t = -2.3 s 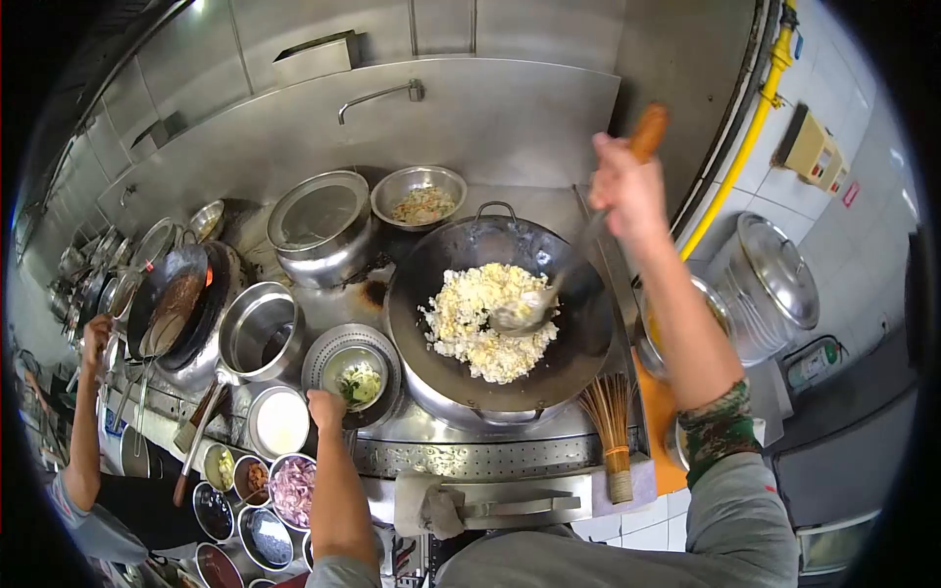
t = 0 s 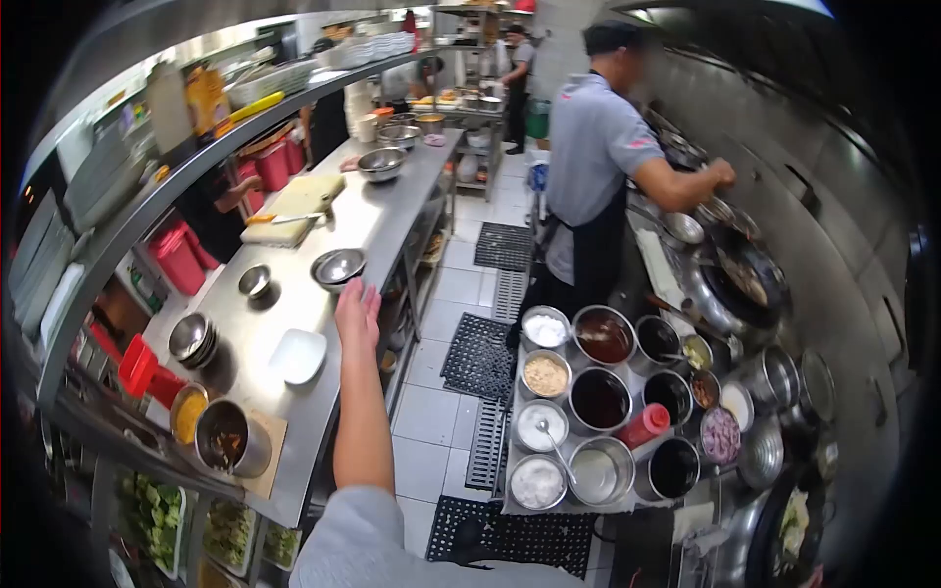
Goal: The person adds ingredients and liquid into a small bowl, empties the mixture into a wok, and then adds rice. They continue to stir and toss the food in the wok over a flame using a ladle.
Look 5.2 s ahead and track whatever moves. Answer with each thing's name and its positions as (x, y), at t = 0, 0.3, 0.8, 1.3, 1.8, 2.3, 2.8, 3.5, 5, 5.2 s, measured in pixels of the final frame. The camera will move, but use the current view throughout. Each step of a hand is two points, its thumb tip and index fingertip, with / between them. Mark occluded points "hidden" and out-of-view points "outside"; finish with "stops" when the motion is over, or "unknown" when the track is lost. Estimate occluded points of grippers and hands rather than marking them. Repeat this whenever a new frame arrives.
long metal ladle with wooden handle: hidden (812, 559) hidden hidden hidden hidden hidden hidden hidden (839, 537)
left hand: (356, 281)/(355, 278) (671, 461)/(676, 441) (766, 578)/(767, 568) (780, 572)/(783, 560) (766, 558)/(772, 548) (621, 584)/(621, 578) outside/(627, 584) (736, 574)/(748, 562) (776, 563)/(787, 552) (770, 567)/(772, 559)

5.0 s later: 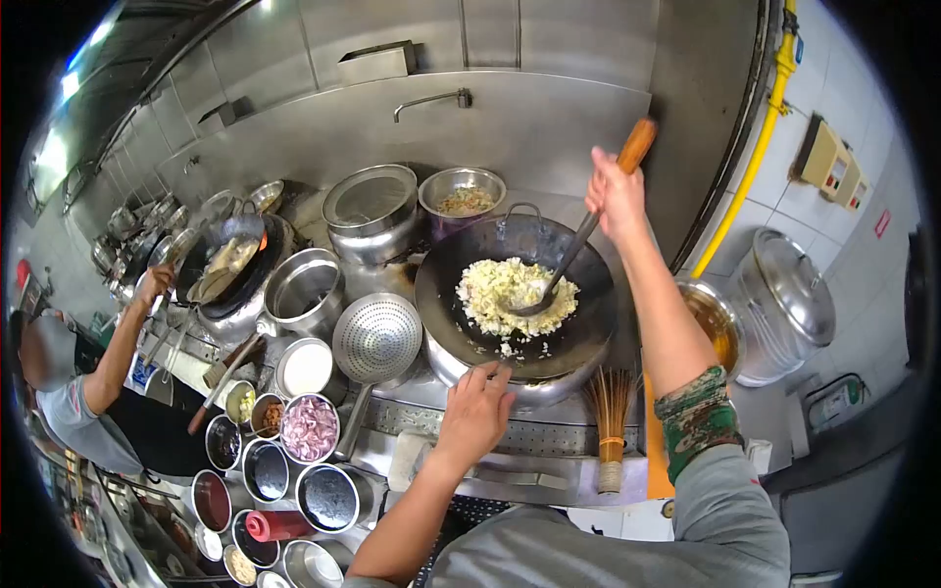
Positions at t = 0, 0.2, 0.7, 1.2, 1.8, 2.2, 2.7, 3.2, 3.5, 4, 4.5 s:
black wok with fried rice: (515, 300) (514, 299) (519, 330) (523, 317) (518, 300) stops
long metal ladle with wooden handle: (578, 243) (554, 241) (581, 260) (574, 260) (548, 234) (578, 252) (558, 254) (562, 265) (546, 243) (552, 221) (570, 239)
left hand: (514, 396)/(506, 372) (525, 387)/(514, 381) (512, 464)/(502, 458) (511, 440)/(501, 432) (514, 386)/(506, 363) (535, 396)/(525, 396) (520, 407)/(511, 405) (489, 417)/(474, 387) (265, 507)/(227, 497) (271, 525)/(244, 531) (267, 515)/(236, 521)
right hand: (597, 152)/(608, 176) (573, 162)/(580, 181) (604, 149)/(612, 174) (598, 157)/(609, 187) (563, 157)/(572, 179) (574, 138)/(583, 155) (558, 161)/(566, 183) (581, 188)/(592, 210) (554, 169)/(567, 197) (562, 148)/(570, 166) (585, 142)/(598, 166)

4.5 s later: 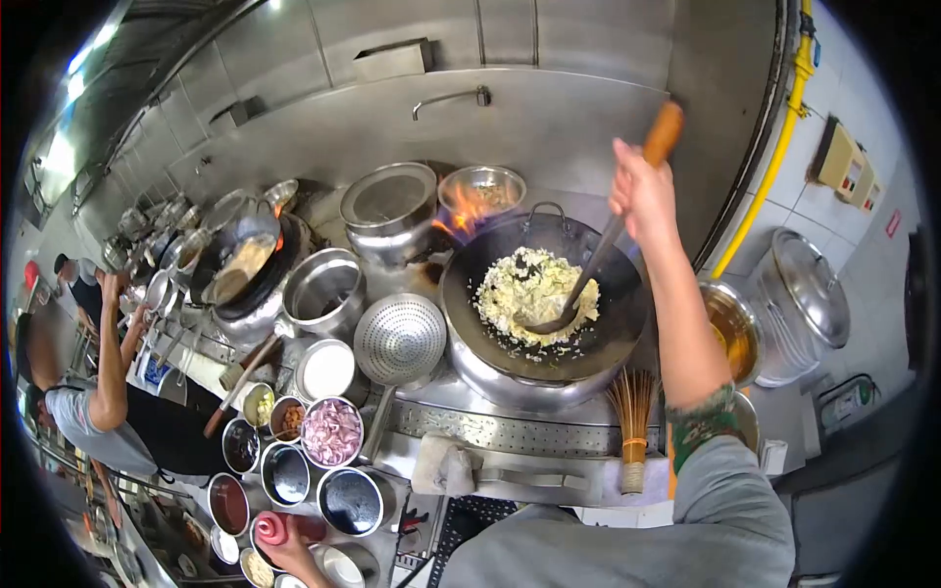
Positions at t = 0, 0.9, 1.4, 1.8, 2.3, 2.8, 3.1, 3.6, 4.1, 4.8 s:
black wok with fried rice: (544, 297) (544, 297) (544, 297) (544, 297) (544, 297) (544, 297) (545, 297) (541, 334) (543, 308) (541, 301)
long metal ladle with wooden handle: (604, 243) (620, 265) (697, 330) (624, 275) (616, 253) (577, 247) (600, 250) (635, 255) (617, 245) (580, 237)
red squeeze bottle: (288, 529) (427, 403) (449, 329) (414, 340) (262, 497) (287, 528) (297, 524) stops
left hand: (287, 520)/(256, 526) (481, 389)/(461, 352) (503, 326)/(477, 298) (446, 308)/(421, 287) (264, 488)/(224, 481) (289, 514)/(248, 522) (562, 403)/(551, 380) (536, 472)/(527, 462) (538, 425)/(531, 421) (541, 407)/(532, 396)
right hand: (619, 144)/(631, 170) (651, 194)/(656, 220) (752, 285)/(745, 316) (674, 203)/(677, 234) (654, 136)/(640, 126) (590, 158)/(599, 174) (624, 167)/(628, 184) (674, 152)/(683, 175) (627, 149)/(639, 171) (593, 143)/(602, 162)

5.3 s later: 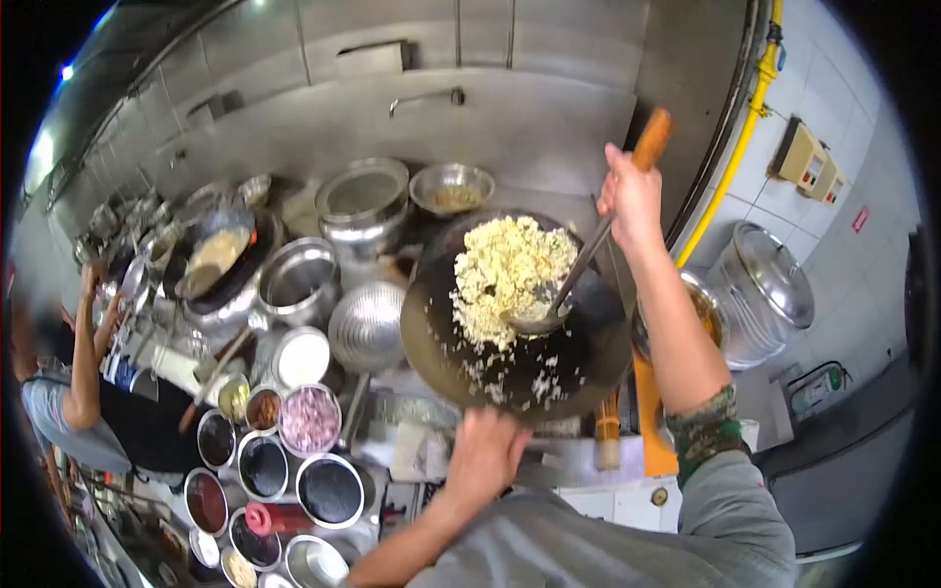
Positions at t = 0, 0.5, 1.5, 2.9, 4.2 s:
black wok with fried rice: (516, 316) (513, 290) (517, 299) (515, 315) (513, 288)
long metal ladle with wooden handle: (593, 243) (591, 221) (578, 234) (582, 221) (579, 213)
left hand: (525, 435)/(517, 431) (526, 381)/(518, 374) (523, 417)/(509, 412) (538, 388)/(525, 386) (517, 370)/(509, 356)
right hand: (609, 145)/(616, 165) (607, 125)/(617, 150) (596, 146)/(602, 163) (591, 120)/(604, 135) (594, 142)/(601, 166)

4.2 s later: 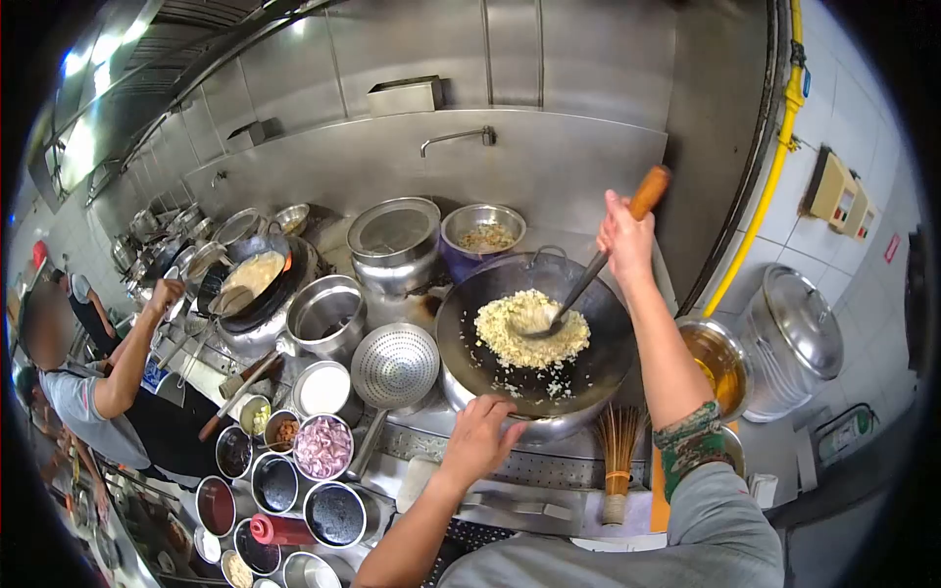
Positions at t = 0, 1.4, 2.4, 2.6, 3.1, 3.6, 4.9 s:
black wok with fried rice: (534, 335) (524, 338) (520, 371) (519, 348) (523, 340) (533, 356) (531, 337)
long metal ladle with wooden handle: (594, 268) (606, 267) (601, 293) (570, 297) (587, 292) (594, 278) (587, 281)
left hand: (523, 423)/(515, 409) (527, 419)/(518, 416) (523, 493)/(514, 485) (529, 436)/(520, 430) (527, 417)/(517, 410) (531, 440)/(521, 434) (530, 418)/(519, 412)
right hand: (612, 193)/(619, 217) (633, 176)/(642, 200) (620, 190)/(628, 213) (573, 212)/(582, 228) (612, 220)/(617, 236) (611, 173)/(620, 191) (598, 205)/(607, 230)

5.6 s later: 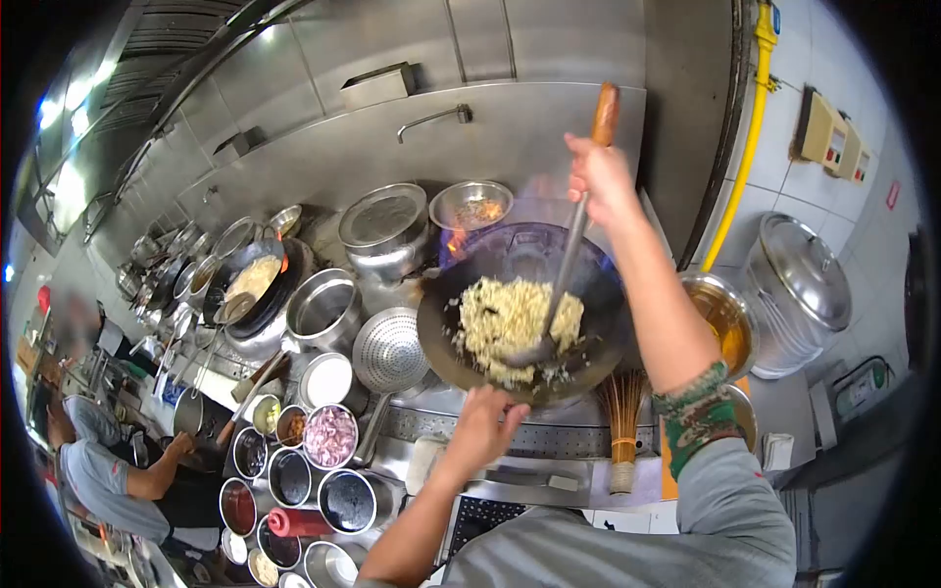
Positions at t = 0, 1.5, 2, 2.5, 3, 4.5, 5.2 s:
black wok with fried rice: (525, 316) (520, 302) (518, 320) (507, 332) (518, 302) (512, 306) (511, 313)
long metal ladle with wooden handle: (573, 238) (554, 240) (565, 242) (551, 241) (559, 238) stops
left hand: (525, 410)/(513, 406) (521, 389)/(512, 385) (527, 436)/(516, 431) (516, 441)/(506, 435) (522, 395)/(511, 389) (515, 397)/(505, 384) (530, 395)/(516, 394)
right hand: (570, 135)/(583, 153) (567, 169)/(575, 187) (567, 146)/(577, 168) (545, 152)/(560, 174) (565, 167)/(577, 187) (586, 164)/(595, 188) (550, 143)/(565, 165)

